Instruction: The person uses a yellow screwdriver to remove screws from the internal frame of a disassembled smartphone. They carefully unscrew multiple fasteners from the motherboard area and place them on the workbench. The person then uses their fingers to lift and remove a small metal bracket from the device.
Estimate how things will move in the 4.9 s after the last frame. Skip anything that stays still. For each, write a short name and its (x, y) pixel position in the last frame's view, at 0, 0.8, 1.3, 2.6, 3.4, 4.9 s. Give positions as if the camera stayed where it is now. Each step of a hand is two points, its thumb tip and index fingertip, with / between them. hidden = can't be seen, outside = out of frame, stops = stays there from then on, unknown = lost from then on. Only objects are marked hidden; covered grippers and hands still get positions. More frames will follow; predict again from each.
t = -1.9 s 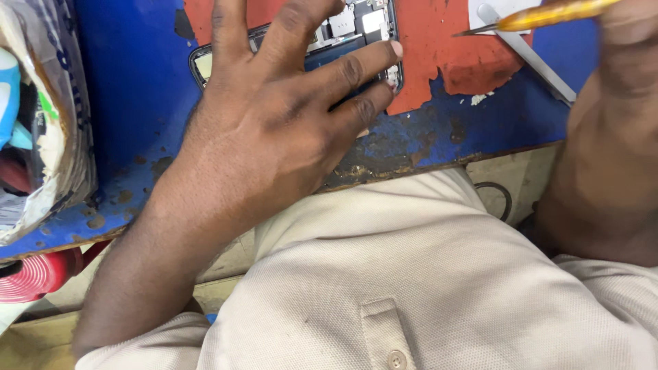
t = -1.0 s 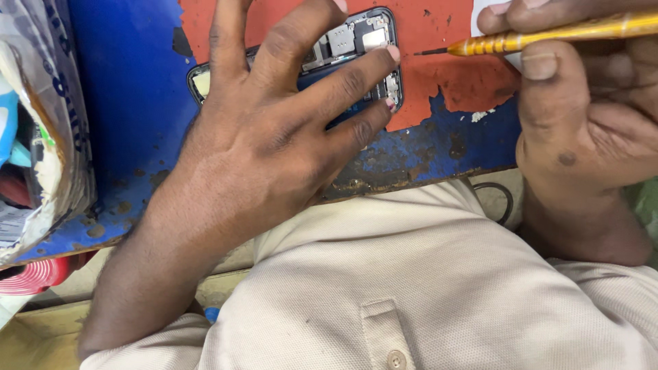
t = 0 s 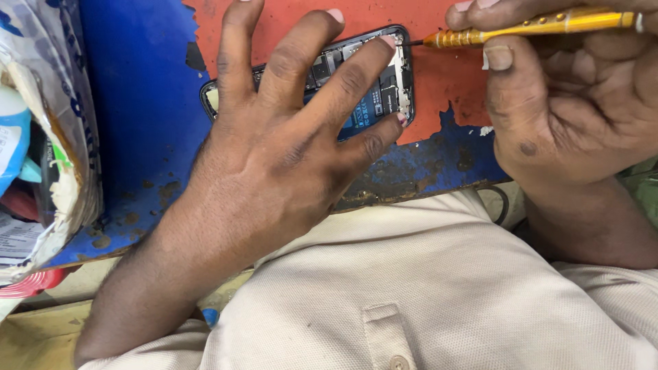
yellow precision screwdriver: (529, 28) (584, 38) (591, 37) outside outside outside
opened black smartphone: (308, 92) (307, 88) (308, 90) (294, 87) stops
left hand: (362, 160)/(383, 130) (360, 152)/(379, 125) (360, 154)/(381, 126) (361, 142)/(367, 115) (363, 149)/(370, 115) (352, 141)/(362, 106)
right hand: (523, 45)/(535, 20) (562, 48)/(573, 29) (569, 50)/(579, 40) outside outside (494, 14)/outside

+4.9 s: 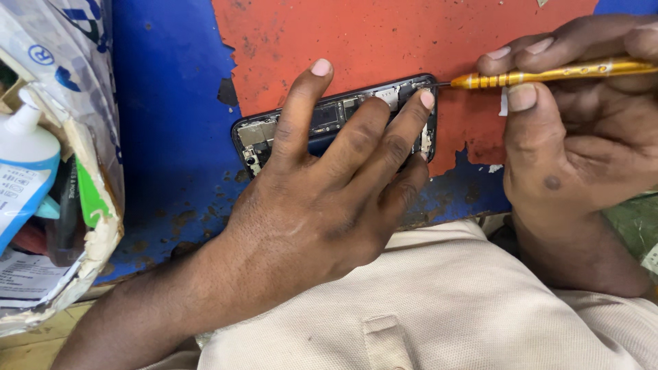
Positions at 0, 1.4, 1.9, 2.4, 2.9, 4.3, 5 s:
yellow precision screwdriver: (560, 73) (564, 65) (558, 65) (560, 75) (560, 95) (560, 90) (486, 123)
left hand: (393, 191)/(405, 158) (394, 198)/(403, 162) (393, 195)/(401, 162) (397, 203)/(404, 165) (399, 200)/(406, 169) (399, 199)/(409, 168) (396, 204)/(408, 171)
right hand: (527, 82)/(608, 38) (526, 70)/(547, 61) (518, 70)/(552, 49) (516, 79)/(577, 51) (510, 87)/(549, 76) (505, 82)/(541, 65) (474, 129)/(490, 143)

